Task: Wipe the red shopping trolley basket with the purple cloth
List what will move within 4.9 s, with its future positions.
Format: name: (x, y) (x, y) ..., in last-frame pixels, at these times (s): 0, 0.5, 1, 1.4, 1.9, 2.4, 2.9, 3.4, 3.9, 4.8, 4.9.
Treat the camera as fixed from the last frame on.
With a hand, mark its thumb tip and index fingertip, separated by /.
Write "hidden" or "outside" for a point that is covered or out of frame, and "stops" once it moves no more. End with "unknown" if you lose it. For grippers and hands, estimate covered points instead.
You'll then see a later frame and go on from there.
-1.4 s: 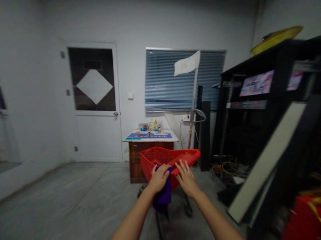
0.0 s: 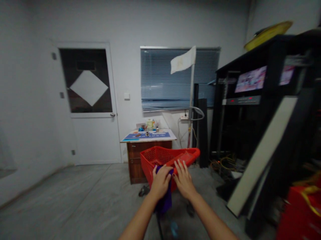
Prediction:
purple cloth: (165, 192) (156, 192) (155, 191) (147, 192) (148, 191) (147, 188) (148, 187) (150, 189) (152, 187) (154, 188) (155, 189)
left hand: (168, 173)/(172, 168) (161, 173)/(165, 168) (157, 174)/(161, 168) (153, 171)/(156, 165) (152, 170)/(155, 164) (151, 169)/(154, 164) (151, 167)/(154, 162) (153, 166)/(155, 161) (155, 167)/(158, 161) (158, 167)/(160, 161) (159, 167)/(161, 161)
right hand: (173, 173)/(174, 161) (172, 171)/(173, 160) (169, 172)/(169, 161) (160, 173)/(162, 162) (158, 173)/(159, 163) (160, 173)/(162, 162) (162, 174)/(164, 162) (161, 175)/(164, 162) (161, 175)/(164, 162) (168, 174)/(170, 162) (168, 174)/(170, 162)

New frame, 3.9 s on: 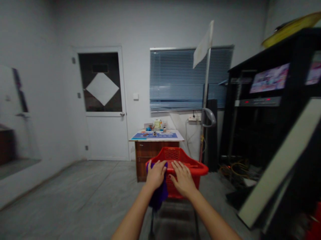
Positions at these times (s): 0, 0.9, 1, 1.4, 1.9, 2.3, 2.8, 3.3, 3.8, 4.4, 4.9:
left hand: (163, 167)/(166, 162) (166, 167)/(168, 161) (167, 168)/(169, 161) (167, 169)/(169, 162) (171, 169)/(174, 162) (171, 169)/(172, 162) (166, 169)/(169, 162) (168, 167)/(170, 161) (172, 167)/(174, 162) (172, 164)/(174, 161) (174, 169)/(173, 162)
right hand: (169, 175)/(172, 163) (176, 175)/(178, 164) (176, 175)/(178, 164) (174, 175)/(177, 163) (174, 175)/(177, 163) (174, 174)/(176, 163) (173, 175)/(176, 163) (175, 175)/(177, 163) (179, 177)/(180, 165) stops

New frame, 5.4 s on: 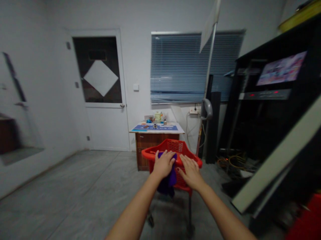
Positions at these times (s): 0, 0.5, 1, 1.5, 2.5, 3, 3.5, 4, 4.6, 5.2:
red shopping trolley: (173, 162) (172, 161) (172, 161) (172, 161) (172, 161) (172, 161) (172, 161) (172, 161) (167, 160) (164, 159)
purple cloth: (167, 177) (164, 176) (162, 175) (166, 176) (166, 176) (165, 177) (165, 178) (169, 178) (164, 176) (155, 171)
left hand: (174, 158)/(176, 153) (171, 159)/(173, 152) (168, 160)/(170, 153) (172, 161)/(175, 154) (171, 163)/(173, 155) (171, 165)/(175, 156) (173, 164)/(176, 156) (174, 164)/(177, 156) (168, 162)/(172, 155) (158, 159)/(162, 152)
right hand: (177, 167)/(179, 156) (178, 168)/(179, 155) (176, 168)/(179, 156) (178, 169)/(180, 157) (180, 174)/(184, 159) (179, 174)/(182, 159) (182, 174)/(185, 159) (179, 173)/(182, 159) (174, 171)/(176, 158) (165, 171)/(169, 157)

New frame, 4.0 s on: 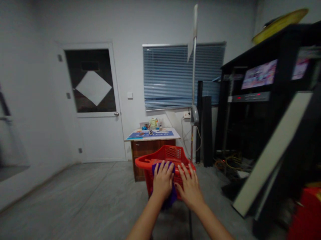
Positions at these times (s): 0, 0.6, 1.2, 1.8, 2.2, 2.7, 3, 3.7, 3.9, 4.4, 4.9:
red shopping trolley: (169, 169) (163, 168) (160, 167) (162, 169) (163, 168) (164, 167) (168, 168) (171, 169) (171, 169) stops
purple cloth: (166, 188) (161, 186) (152, 182) (152, 182) (150, 186) (153, 184) (149, 183) stops
left hand: (170, 172)/(173, 163) (165, 170)/(168, 163) (155, 168)/(158, 160) (154, 169)/(159, 161) (154, 170)/(159, 162) (155, 171)/(159, 163) (153, 168)/(157, 162) stops
right hand: (177, 181)/(178, 166) (171, 180)/(172, 165) (162, 180)/(165, 164) (163, 181)/(168, 166) (160, 182)/(165, 165) (161, 177)/(165, 166) (158, 179)/(163, 164) (155, 177)/(160, 164) (155, 176)/(160, 163) (157, 176)/(161, 163) (167, 172)/(171, 162)

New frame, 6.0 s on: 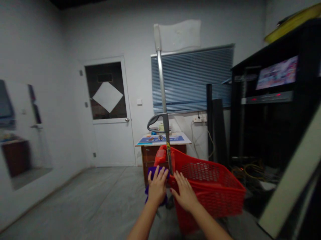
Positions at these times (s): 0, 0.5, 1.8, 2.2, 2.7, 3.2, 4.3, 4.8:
purple cloth: (157, 187) (154, 186) (158, 191) (163, 190) (163, 192) (162, 192) (165, 194) (161, 193)
left hand: (163, 179)/(168, 170) (161, 177)/(165, 169) (160, 184)/(165, 175) (172, 185)/(179, 177) (173, 185)/(180, 177) (171, 185)/(177, 177) (177, 187)/(182, 180) (169, 187)/(177, 178)
right hand: (171, 188)/(174, 173) (170, 190)/(172, 174) (178, 192)/(182, 177) (177, 197)/(181, 179) (183, 198)/(186, 180) (182, 198)/(186, 180) (182, 194)/(184, 180) unknown

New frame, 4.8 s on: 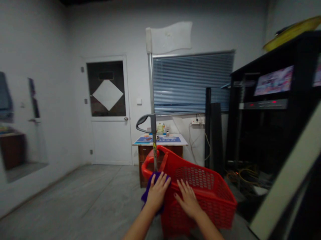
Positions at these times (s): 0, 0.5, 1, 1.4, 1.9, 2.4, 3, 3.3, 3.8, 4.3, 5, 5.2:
red shopping trolley: (189, 191) (189, 192) (188, 192) (184, 194) (183, 192) (183, 192) (182, 192) (182, 193) (182, 192) (181, 192) stops
purple cloth: (154, 192) (159, 193) (157, 193) (154, 193) (157, 195) (162, 198) (159, 196) (164, 199) (161, 198) (162, 198) (167, 203) (163, 200)
left hand: (162, 187)/(171, 178) (168, 188)/(175, 180) (166, 188)/(173, 179) (162, 188)/(169, 179) (165, 190)/(173, 182) (172, 192)/(178, 184) (167, 191)/(174, 182) (171, 192)/(177, 184) (169, 192)/(175, 183) (170, 191)/(176, 184) (174, 195)/(181, 187) (171, 193)/(178, 185)

